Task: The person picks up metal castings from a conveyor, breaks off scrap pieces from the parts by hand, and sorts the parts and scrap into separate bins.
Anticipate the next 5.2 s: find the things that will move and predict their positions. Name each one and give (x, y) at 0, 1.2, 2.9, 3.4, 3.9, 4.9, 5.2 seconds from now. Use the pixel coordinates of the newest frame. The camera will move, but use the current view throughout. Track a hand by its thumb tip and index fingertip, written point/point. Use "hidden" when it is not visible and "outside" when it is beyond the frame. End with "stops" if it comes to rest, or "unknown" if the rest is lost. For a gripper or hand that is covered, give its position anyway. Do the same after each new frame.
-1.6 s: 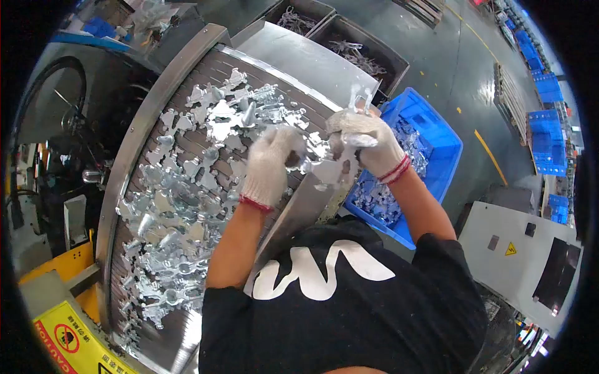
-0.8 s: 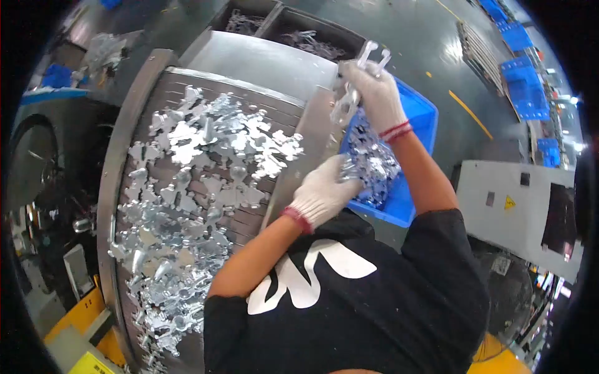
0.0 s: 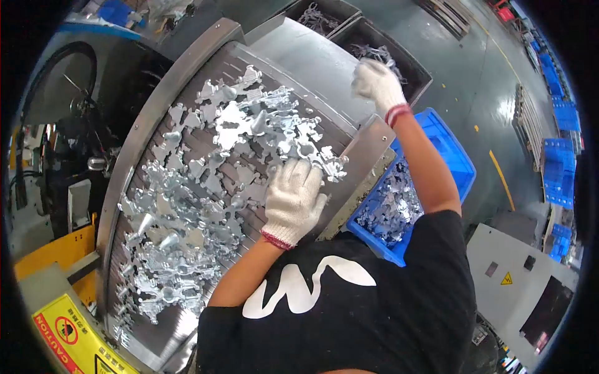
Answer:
silver casting with forked runner: (311, 163) (253, 191) (254, 178) (304, 174) (288, 191) (316, 85) hidden
silver casting with forked runner: hidden hidden hidden hidden hidden (274, 121) (251, 137)
left hand: (318, 196)/(319, 169) (258, 197)/(268, 200) (256, 182)/(262, 174) (269, 261)/(257, 229) (283, 205)/(285, 197) (292, 125)/(282, 98) (243, 160)/(254, 132)
right hand: (354, 76)/(355, 72) (259, 181)/(252, 170) (390, 206)/(409, 188) (313, 189)/(310, 180) (327, 184)/(327, 166) (372, 185)/(381, 163) (263, 135)/(249, 108)

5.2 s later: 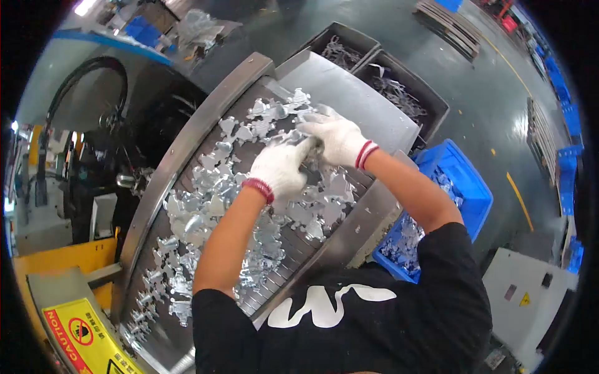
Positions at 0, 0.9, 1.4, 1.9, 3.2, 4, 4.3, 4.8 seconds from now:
silver casting with forked runner: (279, 108) (279, 108) (279, 108) (282, 96) (324, 198) (333, 193) (328, 197) (331, 236)
left hand: (300, 169)/(311, 145) (175, 191)/(164, 177) (235, 210)/(206, 198) (296, 200)/(290, 179) (323, 208)/(328, 202) (308, 175)/(331, 172) (318, 204)/(349, 203) (329, 249)/(332, 213)
right hand: (317, 149)/(305, 123) (304, 148)/(300, 138) (276, 186)/(301, 177) (292, 101)/(297, 93) (326, 184)/(324, 173) (355, 226)/(354, 217) (352, 210)/(348, 200) (342, 240)/(330, 227)

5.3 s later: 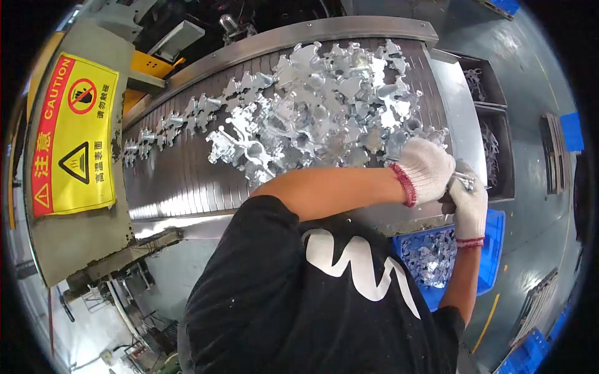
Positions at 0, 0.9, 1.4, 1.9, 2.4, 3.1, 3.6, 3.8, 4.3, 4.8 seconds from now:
silver casting with forked runner: (457, 176) (472, 187) (481, 120) hidden hidden hidden hidden hidden hidden hidden
silver casting with forked runner: hidden hidden hidden hidden (402, 135) (347, 127) (375, 133) (398, 160) (432, 147) (432, 186)
flat silver cast part: hidden hidden hidden hidden hidden hidden (475, 193) (453, 248) hidden hidden
heap of silver castings: (314, 112) (314, 112) (314, 112) (302, 109) (265, 118) (273, 114) stops
left hand: (439, 180)/(435, 173) (481, 188)/(470, 184) (433, 115)/(434, 98) (337, 166)/(347, 155) (284, 169)/(290, 149) (339, 101)/(365, 115) (378, 110)/(393, 133) (407, 138)/(413, 164) (423, 156)/(415, 155) (448, 166)/(449, 190)
right hand: (452, 176)/(450, 175) (443, 200)/(452, 188) (458, 226)/(467, 218) (381, 96)/(386, 87) (409, 104)/(418, 99) (373, 150)/(373, 110) (475, 181)/(476, 176) (450, 242)/(457, 240) (432, 153)/(439, 144) (423, 198)/(414, 199)

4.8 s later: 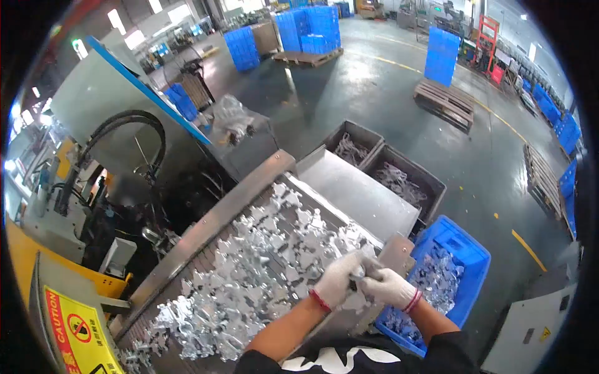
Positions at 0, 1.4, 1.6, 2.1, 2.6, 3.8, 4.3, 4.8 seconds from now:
silver casting with forked runner: (359, 273) (382, 306) (361, 190) hidden hidden hidden hidden hidden
silver casting with forked runner: hidden hidden hidden hidden hidden (295, 283) (317, 281) (330, 282)
heap of silver castings: (229, 299) (229, 299) (229, 299) (229, 299) (224, 296) (213, 301) stops
left hand: (356, 253)/(371, 264) (390, 297)/(402, 287) (374, 216)/(358, 195) (322, 250)/(322, 244) (268, 316)/(275, 305) (284, 267)/(298, 261) (301, 270)/(316, 269) (331, 290)/(337, 291)
right hand: (360, 286)/(359, 289) (385, 306)/(376, 302) (416, 308)/(418, 305) (354, 246)/(355, 229) (306, 256)/(304, 242) (335, 266)/(331, 245) (325, 286)/(329, 282) (331, 272)/(325, 257)

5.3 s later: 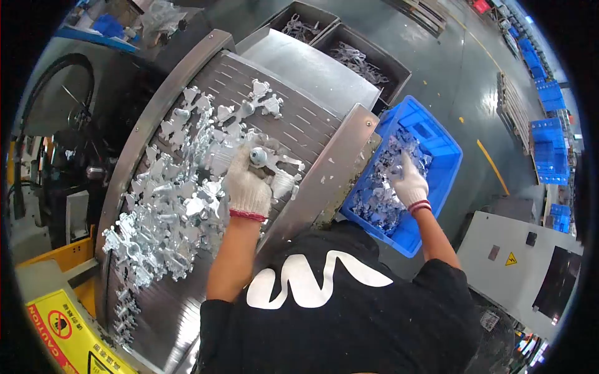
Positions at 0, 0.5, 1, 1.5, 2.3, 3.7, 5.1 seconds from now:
silver casting with forked runner: (259, 157) (293, 143) (291, 171) (286, 140) hidden hidden hidden
silver casting with forked runner: (251, 105) (251, 105) (251, 105) (251, 105) (253, 97) (260, 163) (318, 163)
left hand: (245, 145)/(262, 139) (286, 137)/(303, 130) (278, 179)/(280, 173) (307, 153)/(311, 150) (254, 97)/(242, 103) (255, 146)/(271, 137) (295, 138)/(317, 131)
right hand: (394, 169)/(402, 155) (309, 165)/(302, 162) (307, 162)/(302, 156) (305, 173)/(300, 177) (344, 130)/(343, 118) (291, 173)/(285, 171) (322, 177)/(314, 173)

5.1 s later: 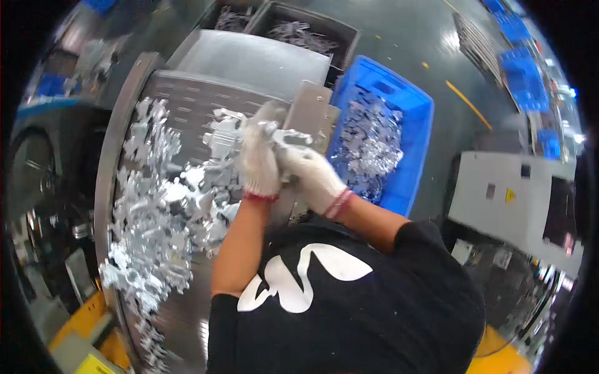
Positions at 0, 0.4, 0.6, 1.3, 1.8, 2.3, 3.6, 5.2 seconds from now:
silver casting with forked runner: (271, 138) (252, 159) (261, 186) (224, 140) (265, 72) hidden hidden hidden
silver casting with forked runner: hidden hidden hidden hidden hidden (121, 142) (121, 142) (169, 88)
flat silver cast part: hidden hidden hidden (269, 166) (349, 143) hidden hidden hidden
heap of silver castings: (154, 224) (154, 224) (154, 224) (154, 224) (154, 224) (154, 224) (158, 296) (126, 261)
left hand: (243, 122)/(266, 108) (253, 195)/(240, 151) (254, 200)/(254, 177) (248, 142)/(265, 138) (273, 91)/(264, 94) (222, 198)/(201, 175) (203, 328)/(191, 324) (242, 240)/(237, 230)
right hand: (281, 152)/(274, 150) (280, 159)/(275, 149) (280, 173)/(271, 160) (268, 164)/(263, 168) (337, 149)/(343, 144) (187, 138)/(158, 124) (214, 300)/(189, 303) (168, 80)/(167, 78)

